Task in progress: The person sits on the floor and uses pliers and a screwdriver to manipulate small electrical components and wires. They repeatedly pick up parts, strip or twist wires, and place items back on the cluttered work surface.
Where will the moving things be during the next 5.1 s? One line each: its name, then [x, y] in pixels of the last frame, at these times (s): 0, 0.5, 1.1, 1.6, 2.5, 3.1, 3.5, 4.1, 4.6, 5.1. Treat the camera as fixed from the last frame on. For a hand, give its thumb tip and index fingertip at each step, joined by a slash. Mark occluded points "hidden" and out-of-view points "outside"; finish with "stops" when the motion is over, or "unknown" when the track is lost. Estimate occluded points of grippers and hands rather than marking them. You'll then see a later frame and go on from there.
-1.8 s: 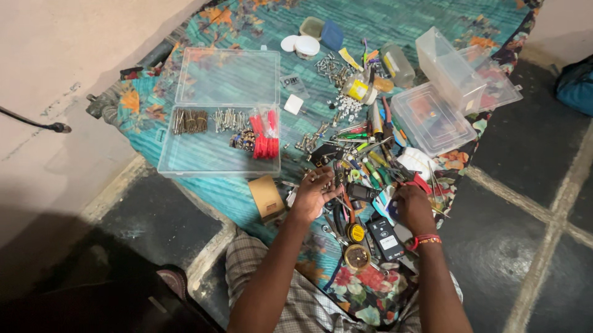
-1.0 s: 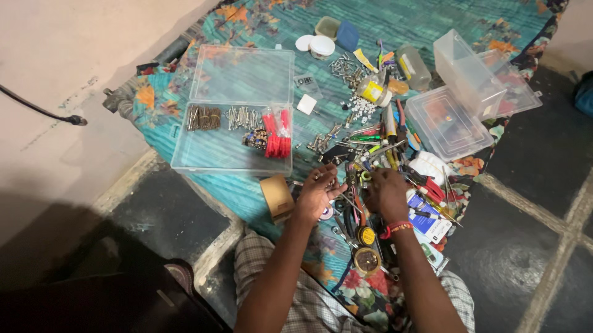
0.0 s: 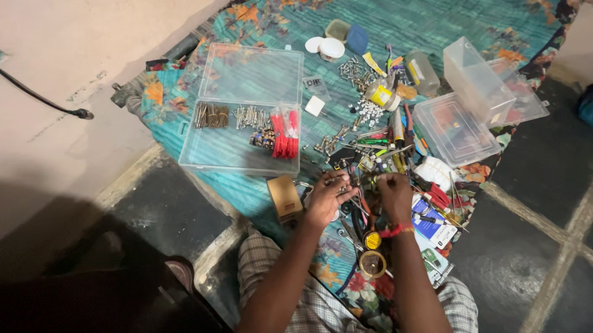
handful of small metal screws and bolts: [342, 188] [347, 190] [344, 194] [343, 187] [346, 193] [350, 198] [350, 197] [345, 192] [346, 192] [344, 185]
left hand: [343, 179]/[343, 176] [348, 183]/[347, 180] [348, 184]/[347, 180] [342, 181]/[342, 175] [346, 184]/[345, 180] [353, 188]/[353, 184] [351, 187]/[350, 183] [344, 183]/[346, 178] [346, 181]/[348, 177] [345, 175]/[345, 173]
right hand: [380, 178]/[383, 178] [352, 194]/[360, 190] [348, 198]/[353, 191] [370, 157]/[376, 154] [392, 180]/[391, 175] [358, 197]/[361, 192] [361, 199]/[359, 191] [376, 153]/[372, 138] [370, 173]/[373, 168] [382, 192]/[375, 181]

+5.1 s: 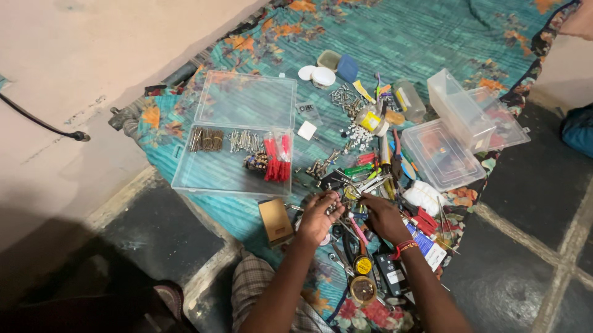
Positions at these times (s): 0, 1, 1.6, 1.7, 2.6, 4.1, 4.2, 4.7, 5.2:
handful of small metal screws and bolts: [332, 207] [320, 203] [325, 204] [328, 207] [348, 212] [343, 217] [342, 216] [340, 215] [314, 204]
left hand: [332, 198]/[332, 195] [317, 193]/[316, 189] [323, 195]/[323, 190] [326, 197]/[326, 192] [345, 206]/[347, 203] [342, 203]/[345, 201] [341, 203]/[343, 200] [339, 203]/[342, 201] [311, 194]/[311, 189]
right hand: [370, 214]/[362, 203] [376, 185]/[373, 181] [360, 179]/[367, 175] [358, 188]/[363, 186] [355, 214]/[360, 211] [342, 233]/[348, 198] [341, 233]/[347, 200] [352, 219]/[353, 207] [359, 205]/[360, 200]

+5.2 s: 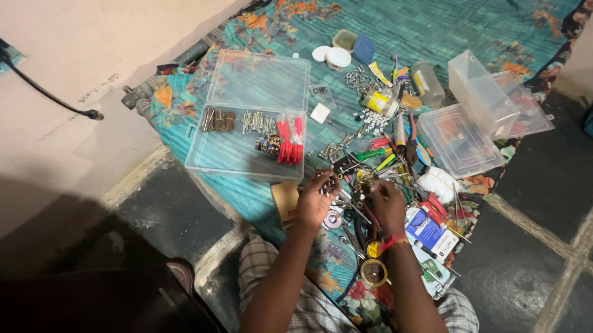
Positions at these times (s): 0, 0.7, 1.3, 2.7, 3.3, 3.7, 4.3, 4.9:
handful of small metal screws and bolts: [328, 187] [331, 188] [336, 189] [337, 197] [341, 189] stops
left hand: [325, 176]/[325, 172] [329, 178]/[329, 175] [333, 180]/[335, 173] [336, 181]/[337, 177] [335, 179]/[337, 180] stops
right hand: [373, 189]/[374, 184] [349, 176]/[349, 171] [343, 181]/[347, 175] [338, 206]/[342, 211] [345, 187]/[350, 192] [340, 188]/[349, 190] [343, 189]/[347, 186] [340, 201]/[346, 176]

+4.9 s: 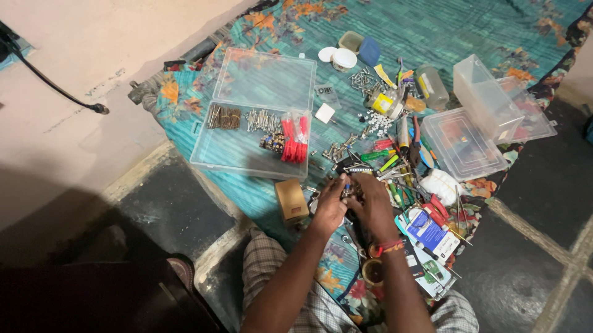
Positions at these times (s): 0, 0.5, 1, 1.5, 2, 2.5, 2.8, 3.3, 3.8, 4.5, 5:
handful of small metal screws and bolts: [347, 191] [347, 189] [351, 192] [352, 196] [345, 194] [346, 194] [345, 193] [347, 196] [351, 193] [304, 172] [320, 180]
white electrical switch: [314, 204] [314, 204] [314, 204] [314, 204] [314, 204] [314, 204] [314, 204] [314, 204] [314, 204] [332, 189] [344, 185]
left hand: [340, 178]/[346, 179] [346, 182]/[348, 175] [352, 190]/[350, 182] [354, 195]/[353, 181] [354, 195]/[351, 183] [356, 203]/[358, 185] [356, 198]/[355, 181] [358, 202]/[359, 184] [359, 200]/[357, 181] [314, 171]/[310, 161] [325, 176]/[324, 167]
right hand: [345, 200]/[352, 175] [343, 203]/[345, 162] [343, 204]/[351, 165] [345, 205]/[351, 167] [344, 209]/[346, 174] [346, 211]/[350, 183] [349, 211]/[349, 181] [349, 211]/[353, 179] [350, 212]/[363, 176] [340, 196]/[335, 189] [364, 194]/[370, 189]

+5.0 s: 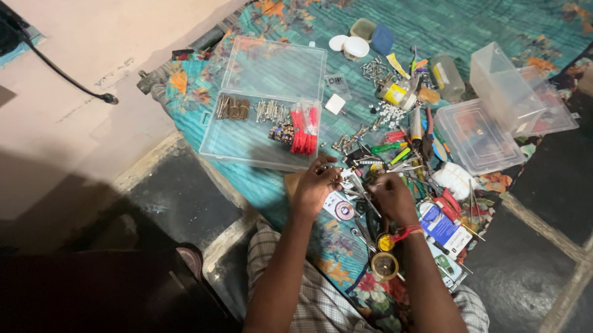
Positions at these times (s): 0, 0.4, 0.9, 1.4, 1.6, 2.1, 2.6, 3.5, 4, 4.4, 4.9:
handful of small metal screws and bolts: [329, 175] [349, 181] [357, 185] [350, 188] [342, 180] [337, 176] [338, 177] [348, 180] [359, 185] stops
left hand: [334, 171]/[334, 161] [349, 175]/[351, 169] [353, 177]/[353, 171] [352, 174]/[352, 171] [342, 170]/[342, 167] [337, 166]/[337, 163] [338, 166]/[338, 163] [346, 172]/[345, 168] [357, 175]/[359, 169] stops
right hand: [374, 190]/[380, 185] [394, 190]/[399, 188] [367, 184]/[372, 182] [358, 185]/[361, 179] [371, 185]/[373, 179] [379, 187]/[384, 184] [357, 190]/[357, 188] [370, 186]/[368, 182] [365, 179]/[368, 173] [365, 176]/[366, 169] [361, 180]/[364, 169]

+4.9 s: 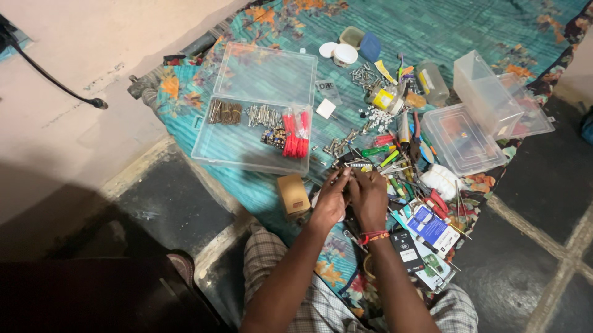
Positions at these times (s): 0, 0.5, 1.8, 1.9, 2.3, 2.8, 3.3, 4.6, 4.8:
left hand: [346, 173]/[348, 170] [343, 173]/[349, 173] [350, 177]/[355, 172] [349, 176]/[355, 172] [346, 176]/[349, 174] [348, 174]/[352, 172] [347, 176]/[352, 171] [351, 185]/[352, 178] [355, 185]/[357, 181]
right hand: [351, 179]/[353, 169] [351, 187]/[351, 173] [346, 194]/[350, 173] [344, 194]/[350, 172] [342, 201]/[346, 163] [351, 188]/[355, 161] [349, 191]/[349, 155] [345, 201]/[346, 158] [346, 205]/[349, 159]

